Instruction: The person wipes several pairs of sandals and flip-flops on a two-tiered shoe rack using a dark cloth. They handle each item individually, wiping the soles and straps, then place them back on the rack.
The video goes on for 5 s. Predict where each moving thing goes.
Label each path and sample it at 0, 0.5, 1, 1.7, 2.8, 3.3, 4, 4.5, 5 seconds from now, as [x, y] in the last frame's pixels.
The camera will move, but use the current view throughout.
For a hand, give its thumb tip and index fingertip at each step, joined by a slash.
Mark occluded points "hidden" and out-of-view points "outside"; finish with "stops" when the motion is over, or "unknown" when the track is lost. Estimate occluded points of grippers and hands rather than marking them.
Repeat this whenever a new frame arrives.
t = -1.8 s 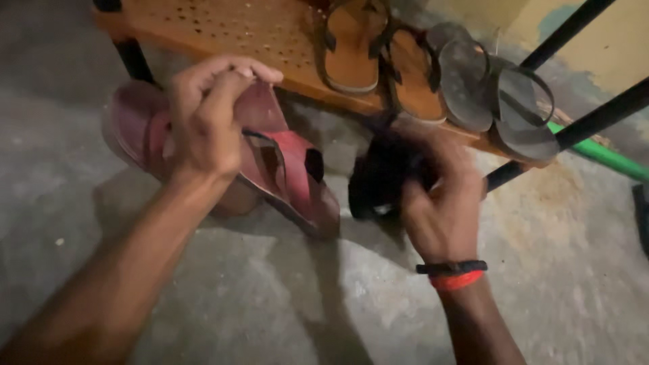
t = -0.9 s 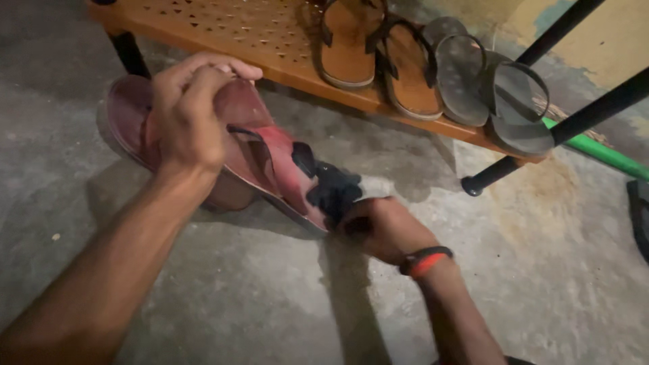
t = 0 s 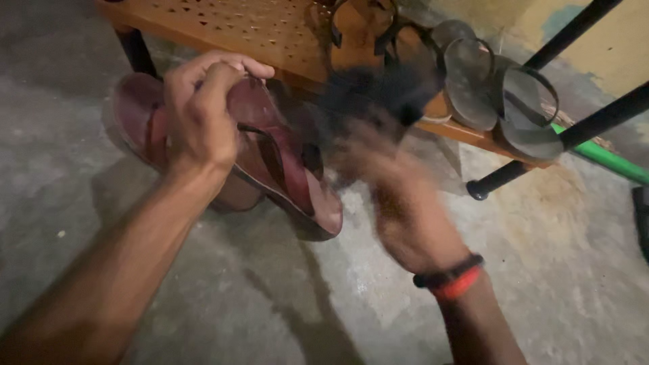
dark cloth: [370, 101] [401, 91] [396, 94] [326, 207] hidden [274, 22] [251, 8] [271, 187] [474, 84]
maroon sandal with red strap: [282, 160] [284, 157] [277, 160] [268, 158] [251, 117] outside outside outside outside
maroon sandal with red strap: [154, 130] [154, 130] [154, 130] [154, 130] [154, 130] [192, 158] [185, 159] [206, 152] [255, 120]
left hand: [231, 68]/[259, 75] [227, 68]/[257, 74] [229, 64]/[259, 69] [231, 68]/[261, 75] [191, 39]/[218, 40] [184, 123]/[149, 90] [118, 94]/[93, 65] [167, 60]/[155, 53] [280, 54]/outside
right hand: [393, 204]/[351, 174] [424, 185]/[401, 161] [400, 187]/[384, 160] [340, 238]/[339, 211] unknown

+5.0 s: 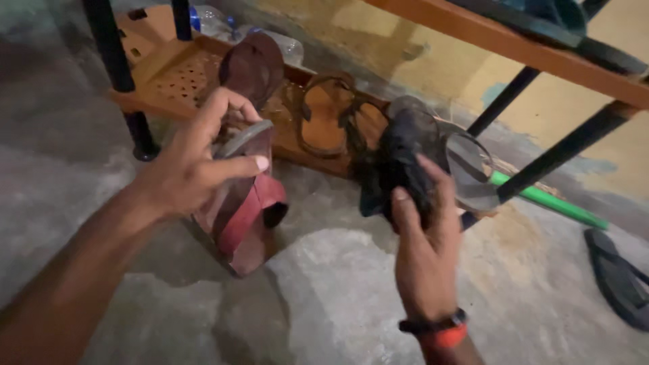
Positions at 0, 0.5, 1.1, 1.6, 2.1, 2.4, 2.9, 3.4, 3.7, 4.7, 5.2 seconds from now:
dark cloth: [404, 167] [317, 231] [433, 167] [358, 193] [282, 263] [296, 228] [298, 260] [278, 206] [247, 241] [314, 226] [302, 243]
maroon sandal with red strap: [243, 203] [245, 209] [247, 214] [246, 214] [257, 211] [269, 249] [267, 227] [264, 238] [257, 187] [254, 212] [270, 211]
left hand: [260, 159]/[254, 116] [245, 140]/[266, 123] [231, 133]/[246, 120] [234, 123]/[252, 117] [256, 128]/[271, 122] [306, 165]/[321, 142] [281, 180]/[320, 163] [275, 136]/[292, 134] [248, 128]/[261, 121] [267, 145]/[276, 125] [263, 158]/[284, 133]
right hand: [391, 198]/[403, 167] [330, 260]/[335, 234] [408, 209]/[425, 181] [366, 239]/[377, 202] [345, 261]/[329, 227] [297, 255]/[318, 186] [311, 262]/[300, 236] [278, 249]/[288, 194] [264, 283]/[249, 260] [323, 244]/[328, 205] [305, 253]/[295, 218]

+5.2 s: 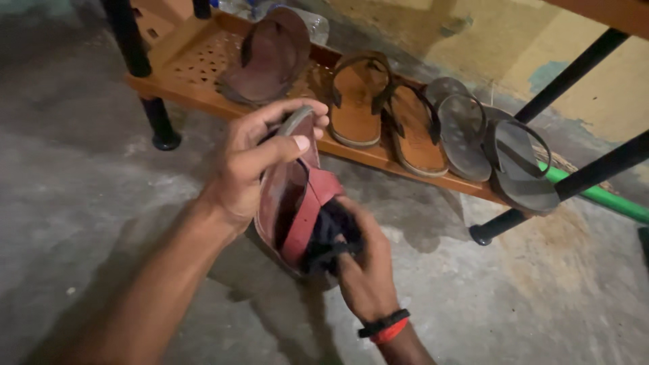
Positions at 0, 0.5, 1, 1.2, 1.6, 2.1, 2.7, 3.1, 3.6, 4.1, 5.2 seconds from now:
dark cloth: [331, 238] [426, 159] [354, 204] [353, 176] [361, 223] [293, 207] [333, 279] [380, 260] [313, 191] [246, 121] [312, 104]
maroon sandal with red strap: [268, 58] [268, 58] [268, 58] [268, 58] [268, 58] [268, 58] [268, 58] [268, 58] [268, 58] [283, 57] [292, 78]
maroon sandal with red strap: [296, 201] [307, 209] [309, 223] [323, 238] [315, 225] [298, 250] [291, 215] [287, 231] [269, 197] [226, 76] [244, 51]
left hand: [297, 141]/[320, 113] [305, 134]/[319, 112] [326, 130]/[336, 115] [343, 143]/[361, 129] [337, 149]/[351, 139] [275, 138]/[292, 139] [272, 147]/[287, 143] [257, 161]/[281, 136] [243, 109]/[261, 114] [228, 68]/[197, 17] [296, 31]/outside
right hand: [334, 249]/[324, 210] [415, 204]/[435, 148] [387, 230]/[357, 197] [364, 223]/[370, 171] [353, 245]/[350, 245] [322, 247]/[312, 224] [349, 275]/[322, 258] [383, 258]/[387, 255] [309, 154]/[304, 164] [269, 77]/[281, 57] [337, 86]/[324, 69]

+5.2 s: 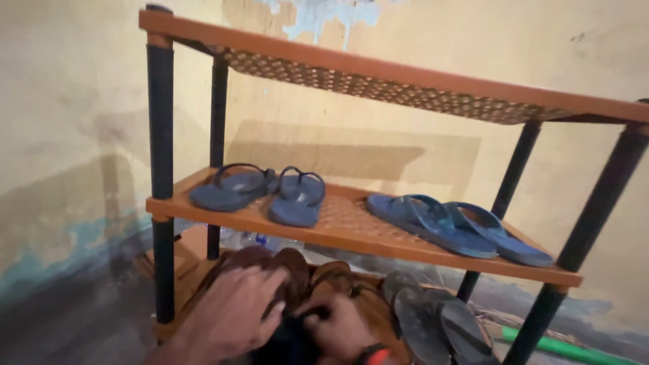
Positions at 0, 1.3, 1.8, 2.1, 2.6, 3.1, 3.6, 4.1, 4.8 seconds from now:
dark cloth: [292, 340] [422, 233] [435, 310] outside outside outside outside outside outside
maroon sandal with red strap: [238, 276] [216, 300] stops
blue flip-flop with teal strap: [431, 225] [399, 234] [394, 276] outside outside outside outside outside outside
blue flip-flop with teal strap: [492, 235] [458, 240] [458, 251] outside outside outside outside outside outside
left hand: [278, 308]/[282, 275] [373, 242]/[341, 233] [346, 278]/[315, 239] outside outside outside outside outside outside
right hand: [308, 323]/[298, 311] [448, 225]/[438, 223] [460, 282]/[460, 277] outside outside outside outside outside outside

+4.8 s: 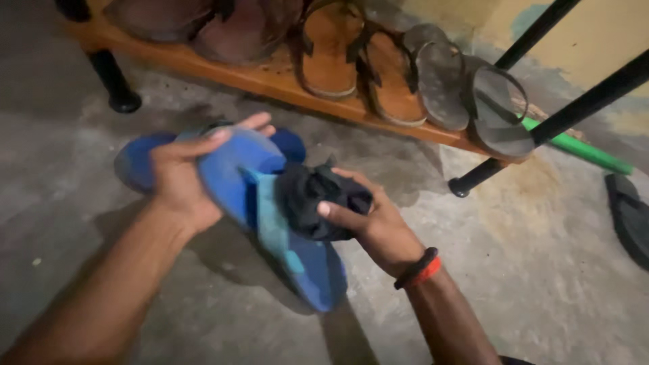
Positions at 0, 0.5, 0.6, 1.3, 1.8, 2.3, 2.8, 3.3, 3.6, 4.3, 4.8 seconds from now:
dark cloth: [319, 201] [483, 119] [491, 114] [319, 239] [307, 224] [329, 180] [373, 164] [418, 147] [290, 229] [387, 154] [378, 167]
blue flip-flop with teal strap: [272, 218] [265, 159] [264, 154] [255, 145] [244, 133] [305, 112] [308, 146] [270, 127] [258, 124] [267, 135] [262, 129]
left hand: [221, 133]/[258, 120] [239, 87]/[254, 62] [243, 86]/[253, 57] [226, 71]/[249, 46] [215, 63]/[229, 34] [327, 97]/[338, 75] [304, 115]/[359, 78] [228, 48]/[252, 36] [209, 42]/[236, 35] [234, 71]/[276, 45] [216, 52]/[257, 38]
right hand: [322, 213]/[326, 173] [444, 159]/[503, 117] [418, 179]/[470, 123] [345, 251]/[317, 233] [324, 242]/[298, 213] [331, 219]/[311, 128] [389, 200]/[369, 149] [421, 175]/[439, 121] [319, 250]/[298, 239] [389, 168]/[406, 129] [383, 188]/[383, 158]

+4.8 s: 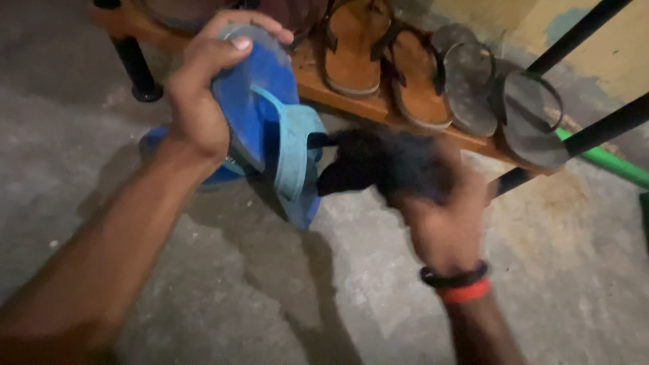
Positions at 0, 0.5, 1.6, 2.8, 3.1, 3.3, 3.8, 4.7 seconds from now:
dark cloth: [390, 167] [371, 186] [330, 242] [344, 208] [354, 228] [357, 235] [533, 76] outside
blue flip-flop with teal strap: [274, 127] [277, 121] [276, 126] [295, 143] [327, 187] [317, 181] outside outside
left hand: [231, 50]/[271, 36] [229, 39]/[267, 26] [238, 43]/[271, 34] [275, 92]/[317, 37] [294, 145]/[382, 97] [288, 104]/[346, 55] outside outside
right hand: [395, 190]/[396, 159] [380, 197]/[379, 184] [353, 257]/[341, 238] [317, 220]/[338, 195] [343, 217]/[352, 191] [356, 207]/[354, 208] [530, 69]/[565, 7] outside

